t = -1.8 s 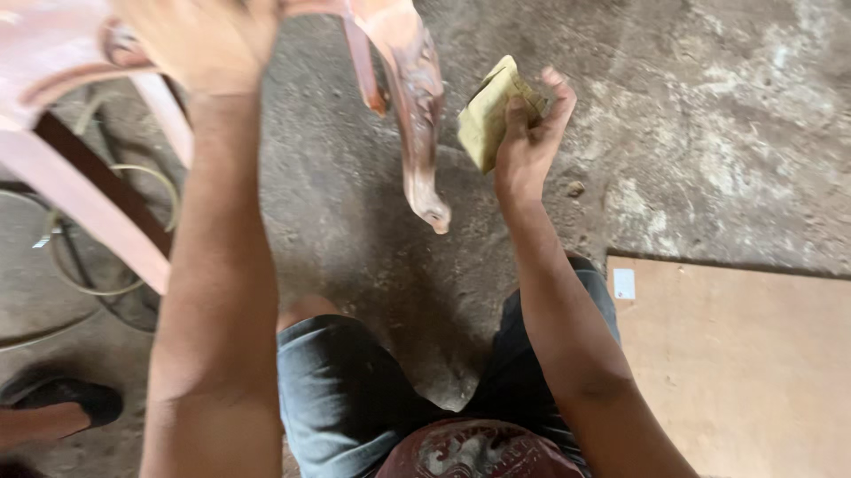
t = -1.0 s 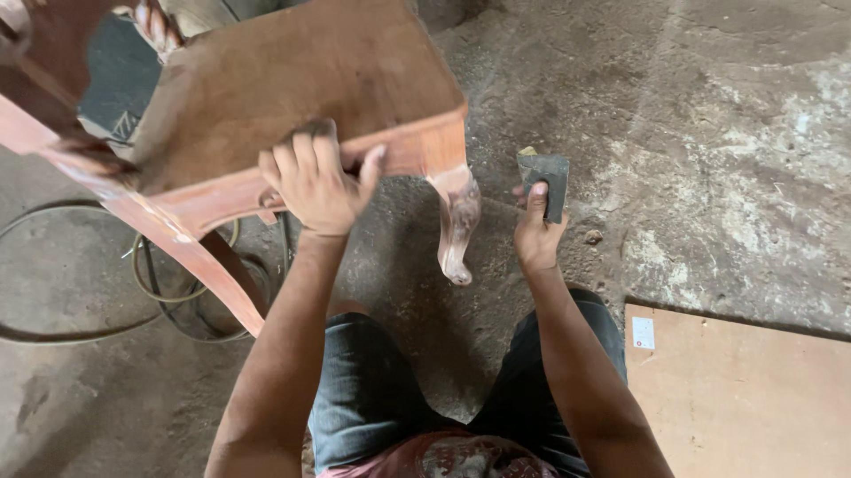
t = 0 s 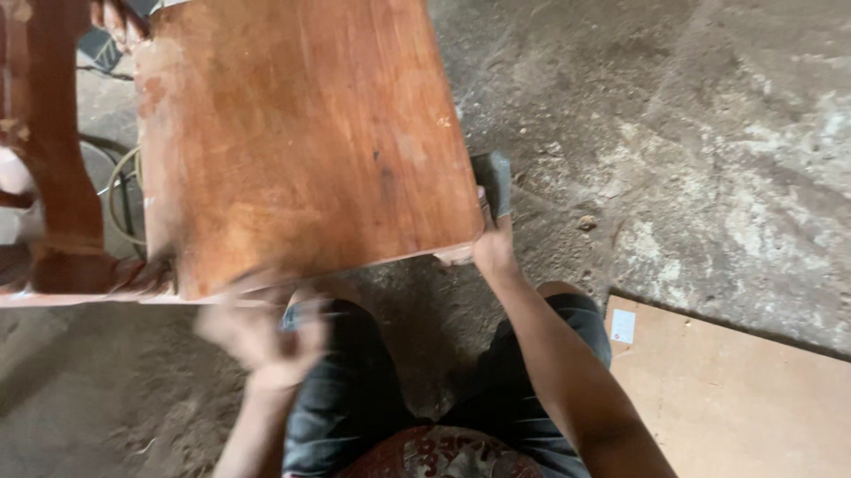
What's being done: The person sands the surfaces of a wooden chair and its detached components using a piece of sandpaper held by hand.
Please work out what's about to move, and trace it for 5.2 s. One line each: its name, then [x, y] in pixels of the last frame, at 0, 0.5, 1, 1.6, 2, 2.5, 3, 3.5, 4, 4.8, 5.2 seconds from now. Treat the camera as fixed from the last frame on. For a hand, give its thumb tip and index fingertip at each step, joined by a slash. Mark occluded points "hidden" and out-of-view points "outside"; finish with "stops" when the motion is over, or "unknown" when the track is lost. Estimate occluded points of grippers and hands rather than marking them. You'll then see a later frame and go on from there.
carved wooden chair: [286, 146] [315, 140] [320, 152] [321, 167] [307, 221] [300, 448] outside hidden hidden hidden hidden
folded sandpaper: [492, 183] [506, 173] [527, 141] [438, 265] [471, 301] [627, 457] hidden hidden hidden hidden hidden
left hand: [299, 304]/[261, 279] [97, 209]/[135, 219] [104, 124]/[105, 120] [121, 210]/[109, 200] outside outside outside outside unknown
right hand: [482, 194]/[475, 179] [502, 178]/[492, 172] [523, 140]/[516, 144] [449, 260]/[432, 248] [480, 278]/[460, 245] [610, 439]/[567, 453] unknown

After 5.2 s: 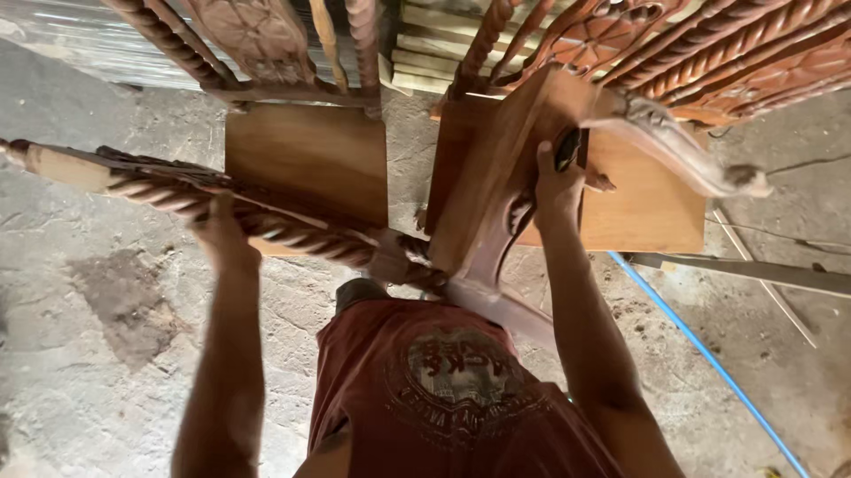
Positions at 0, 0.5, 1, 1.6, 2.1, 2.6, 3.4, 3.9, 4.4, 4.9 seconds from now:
carved wooden chair: [472, 219] [471, 233] [456, 211] [459, 203] [461, 207] [452, 207] [465, 211] [478, 206] [489, 224] [485, 222]
folded sandpaper: [568, 149] [576, 149] [494, 276] [455, 268] [487, 303] [480, 236] [471, 300] [674, 206] [696, 178] [673, 156]
left hand: [228, 191]/[228, 186] [410, 230]/[392, 203] [406, 222]/[387, 213] [404, 211]/[384, 205] [400, 208]/[379, 209] [401, 211]/[379, 211] [406, 217]/[385, 208] [438, 207]/[414, 191] [435, 216]/[417, 210] [438, 218]/[418, 209]
right hand: [542, 142]/[541, 151] [561, 158]/[557, 172] [488, 250]/[492, 220] [456, 281]/[451, 264] [471, 300]/[460, 282] [467, 243]/[473, 223] [464, 311]/[470, 304] [661, 219]/[667, 205] [672, 179]/[678, 153] [663, 172]/[668, 139]

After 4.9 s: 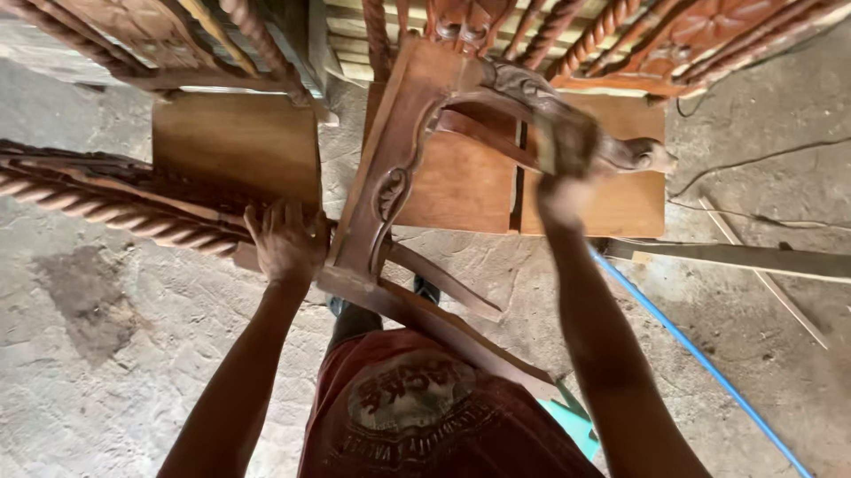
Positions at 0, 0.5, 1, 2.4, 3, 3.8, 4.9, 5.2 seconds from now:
carved wooden chair: [366, 219] [371, 228] [370, 217] [343, 230] [338, 243] [338, 243] [346, 248] [351, 234]
folded sandpaper: [558, 139] [500, 99] [485, 74] [368, 201] [298, 309] [331, 315] [370, 299] [374, 251]
left hand: [322, 218]/[302, 209] [319, 221]/[302, 214] [313, 218]/[300, 217] [299, 233]/[293, 211] [283, 322]/[301, 304] [316, 325]/[318, 315] [313, 294]/[303, 265] [296, 300]/[300, 265]
right hand: [553, 158]/[549, 122] [470, 132]/[500, 89] [465, 100]/[477, 63] [365, 219]/[365, 195] [305, 329]/[328, 314] [349, 314]/[358, 313] [365, 290]/[365, 288] [373, 242]/[380, 247]

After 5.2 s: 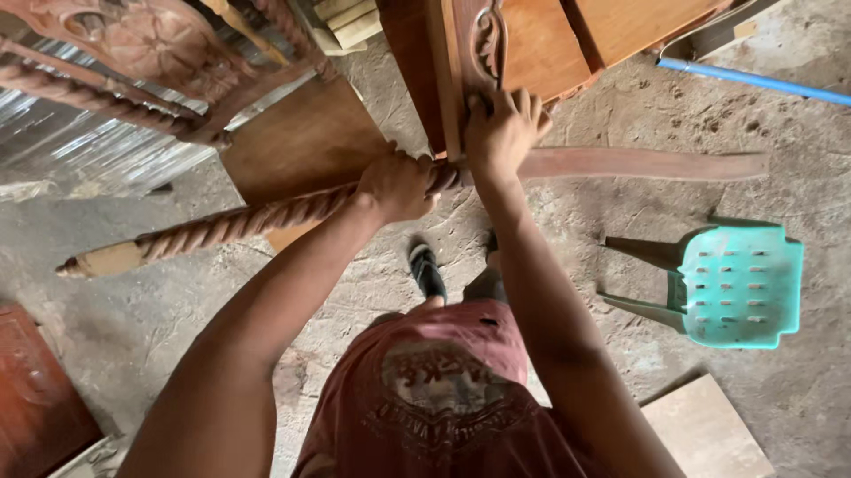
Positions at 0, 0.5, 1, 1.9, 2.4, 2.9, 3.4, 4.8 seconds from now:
carved wooden chair: [459, 86] [463, 86] [445, 100] [433, 112] [449, 157] [434, 168] stops
folded sandpaper: [484, 106] [487, 136] [489, 73] outside [559, 251] [453, 259] [453, 260] [463, 275]
left hand: [436, 198]/[420, 167] [437, 194]/[420, 167] [441, 193]/[430, 166] [432, 220]/[437, 198] [473, 232]/[454, 187] [473, 283]/[469, 262] [443, 270]/[451, 259] [444, 260]/[454, 260]
right hand: [479, 97]/[487, 100] [479, 113]/[494, 116] [496, 73]/[494, 79] [483, 23]/[504, 18] [556, 230]/[567, 228] [463, 274]/[473, 257] [467, 276]/[470, 264] [474, 290]/[448, 260]

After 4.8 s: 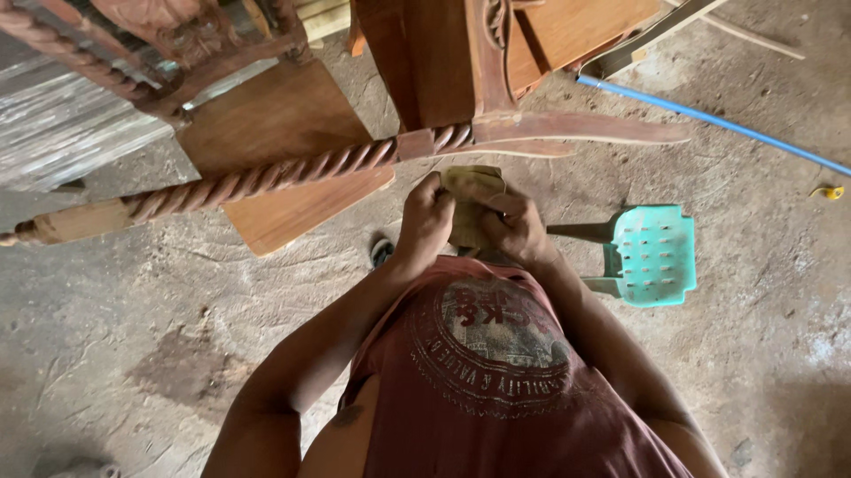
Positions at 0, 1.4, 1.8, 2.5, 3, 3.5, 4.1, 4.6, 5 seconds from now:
carved wooden chair: [468, 73] [454, 57] [437, 51] [445, 56] [457, 54] [461, 51] [463, 54] [472, 55] [484, 57]
folded sandpaper: [472, 202] [494, 104] [478, 27] outside [505, 115] [522, 133] [564, 141] [660, 139] [635, 138]
left hand: [447, 198]/[457, 197] [442, 143]/[433, 136] [445, 155]/[426, 139] [453, 157]/[434, 141] [443, 139]/[434, 134] [458, 144]/[441, 130] [455, 142]/[444, 132] [458, 149]/[437, 144] [466, 151]/[441, 144]
right hand: [488, 208]/[469, 175] [498, 85]/[505, 68] [483, 10]/[488, 14] [477, 15]/[488, 30] [503, 119]/[510, 117] [504, 145]/[502, 115] [546, 146]/[540, 129] [622, 147]/[646, 119] [598, 133]/[605, 103]

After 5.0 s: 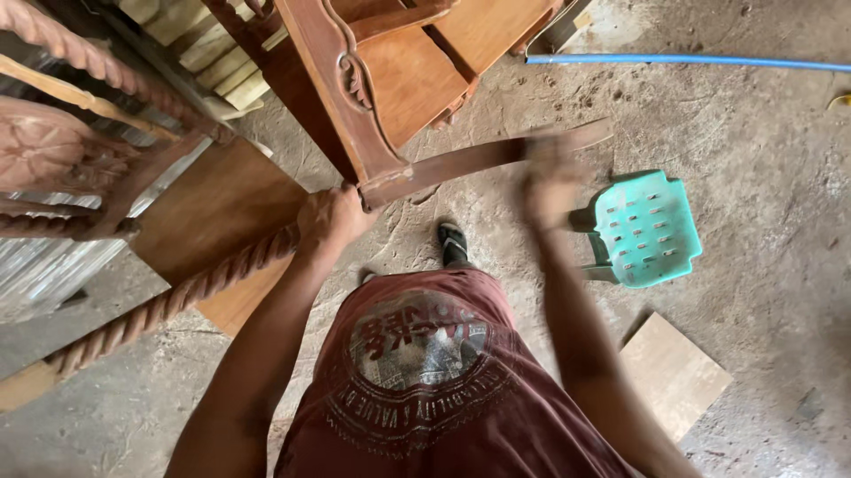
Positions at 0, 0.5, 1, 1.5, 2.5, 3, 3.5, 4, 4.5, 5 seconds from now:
carved wooden chair: [356, 126] [359, 133] [336, 133] [332, 142] [334, 132] [325, 134] [341, 124] [324, 122] [318, 119] [321, 105]
folded sandpaper: [543, 159] [472, 210] [413, 161] [287, 16] outside outside outside outside outside outside
left hand: [377, 210]/[352, 207] [383, 213]/[343, 201] [295, 166]/[278, 173] [294, 171]/[261, 177] [298, 172]/[276, 182] [297, 171]/[278, 179] [342, 124]/[285, 111] [328, 74]/[255, 56] [333, 78]/[252, 54] [336, 74]/[260, 42]
right hand: [507, 160]/[504, 131] [469, 216]/[461, 199] [415, 170]/[398, 148] [294, 27]/[277, 2] outside outside outside outside outside outside

